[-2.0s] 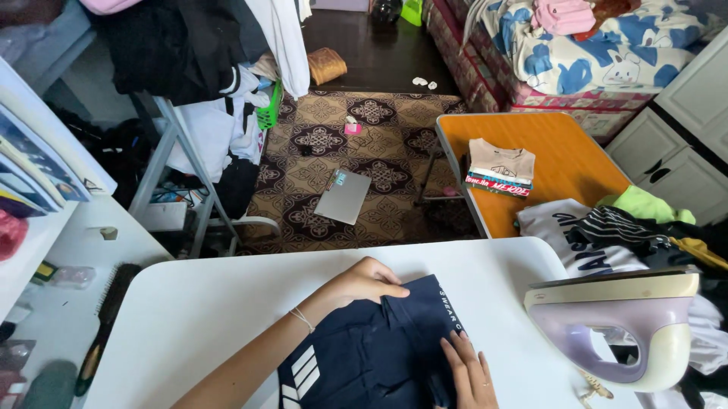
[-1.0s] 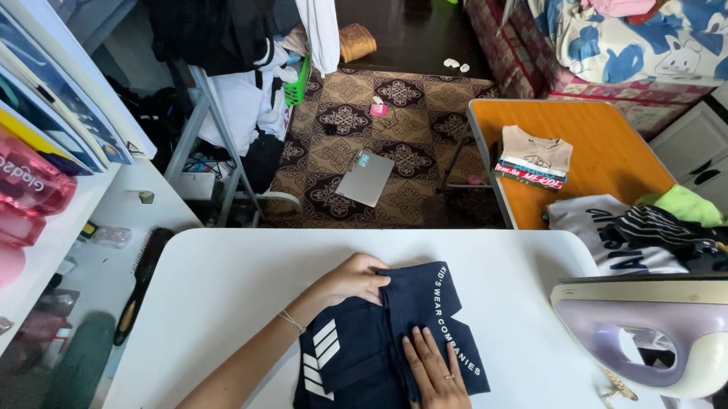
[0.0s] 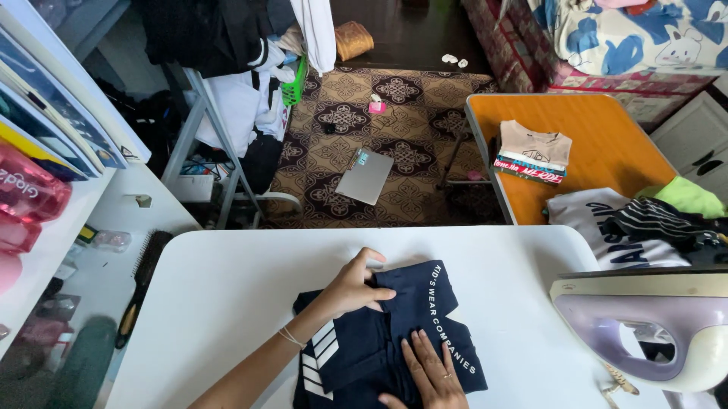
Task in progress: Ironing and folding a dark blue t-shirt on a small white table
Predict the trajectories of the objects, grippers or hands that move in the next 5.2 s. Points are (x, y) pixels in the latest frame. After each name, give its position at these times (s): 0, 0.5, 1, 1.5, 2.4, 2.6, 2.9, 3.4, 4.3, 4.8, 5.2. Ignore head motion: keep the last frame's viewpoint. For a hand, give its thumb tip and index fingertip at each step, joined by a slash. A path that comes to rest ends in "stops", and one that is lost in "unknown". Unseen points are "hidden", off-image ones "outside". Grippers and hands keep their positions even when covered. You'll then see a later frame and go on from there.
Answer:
dark blue t-shirt with white print: (387, 336) (391, 336) (388, 340) (388, 344) (393, 346) (392, 344) (390, 341) (393, 341) (400, 343) (388, 349) (384, 343)
purple and white iron: (648, 327) (648, 327) (648, 327) (648, 327) (648, 327) (648, 327) (648, 327) (648, 327) (631, 313) (452, 371) (422, 337)
left hand: (393, 293)/(383, 260) (387, 283)/(372, 254) (392, 293)/(378, 255) (391, 291)/(379, 265) (420, 389)/(395, 286) (420, 391)/(394, 283) (423, 389)/(393, 283) (397, 384)/(396, 323) (396, 379)/(393, 329) (369, 350)/(349, 293) (372, 357)/(343, 291)
right hand: (386, 390)/(408, 342) (435, 304)/(440, 263) (421, 307)/(429, 265) (420, 310)/(421, 270) (423, 323)/(423, 278) (421, 330)/(425, 281) (484, 321)/(486, 285) unknown

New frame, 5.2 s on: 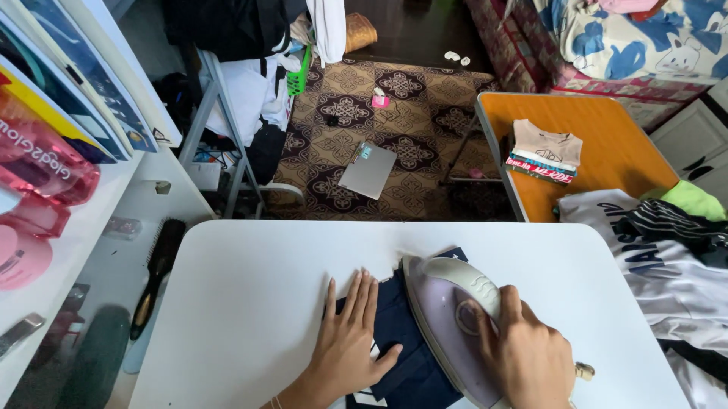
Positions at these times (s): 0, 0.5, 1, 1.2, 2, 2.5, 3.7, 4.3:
purple and white iron: (464, 327) (451, 311) (469, 332) (457, 314) (472, 324) (481, 324) (470, 349) (439, 319)
left hand: (398, 348)/(369, 282) (400, 349)/(363, 281) (398, 350)/(362, 282) (404, 348)/(362, 285) (382, 329)/(370, 269) (396, 339)/(380, 295) (426, 363)/(398, 277) (387, 367)/(355, 323)
right hand: (475, 308)/(506, 297) (466, 299)/(495, 277) (491, 331)/(522, 320) (471, 299)/(499, 280) (459, 322)/(457, 253) (482, 327)/(461, 255) (475, 343)/(468, 277) (450, 320)/(441, 255)

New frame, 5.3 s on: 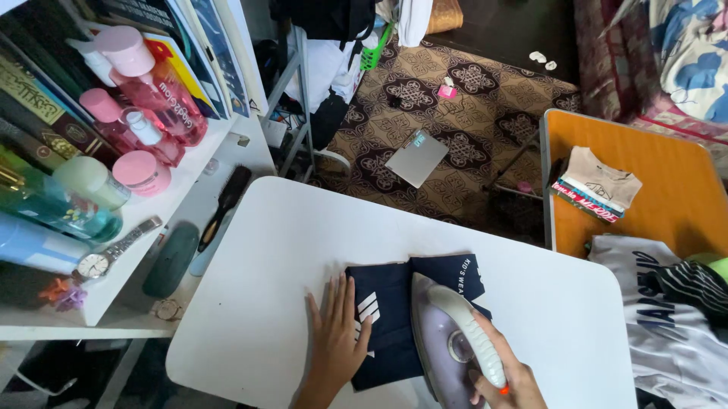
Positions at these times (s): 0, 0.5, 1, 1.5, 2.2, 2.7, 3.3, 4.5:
purple and white iron: (457, 343) (412, 306) (423, 333) (407, 301) (418, 321) (404, 284) (419, 336) (414, 339)
right hand: (482, 380)/(478, 317) (423, 316)/(419, 257) (431, 355)/(432, 289) (415, 309)/(415, 249) (432, 342)/(434, 281) (412, 288)/(414, 237) (431, 367)/(431, 297) (425, 363)/(429, 295)

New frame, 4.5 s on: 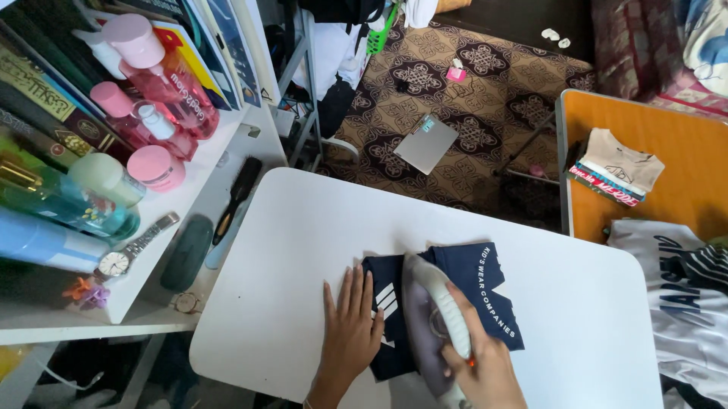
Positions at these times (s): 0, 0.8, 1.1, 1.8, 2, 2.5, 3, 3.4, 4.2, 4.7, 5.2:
dark blue t-shirt with white print: (438, 309) (438, 309) (438, 309) (438, 309) (438, 309) (438, 309) (438, 309) (438, 309) (438, 309) (448, 322) (470, 318)
purple and white iron: (436, 325) (433, 317) (461, 332) (468, 305) (460, 282) (474, 321) (490, 368) (549, 402) (649, 382) (661, 379) (661, 379)
left hand: (382, 310)/(366, 273) (382, 311)/(366, 272) (382, 311)/(367, 273) (382, 313)/(368, 275) (383, 314)/(367, 275) (383, 314)/(368, 275) (383, 313)/(367, 275) (415, 316)/(418, 278) (442, 308)/(459, 298) (491, 264)/(497, 248) (508, 262)/(511, 252)
right hand: (447, 348)/(449, 281) (445, 342)/(443, 273) (483, 370)/(488, 302) (485, 327)/(487, 266) (475, 295)/(477, 239) (486, 342)/(491, 277) (516, 408)/(507, 337) outside/(602, 386) (670, 399)/(700, 358) (529, 361)/(548, 348) (534, 350)/(548, 349)

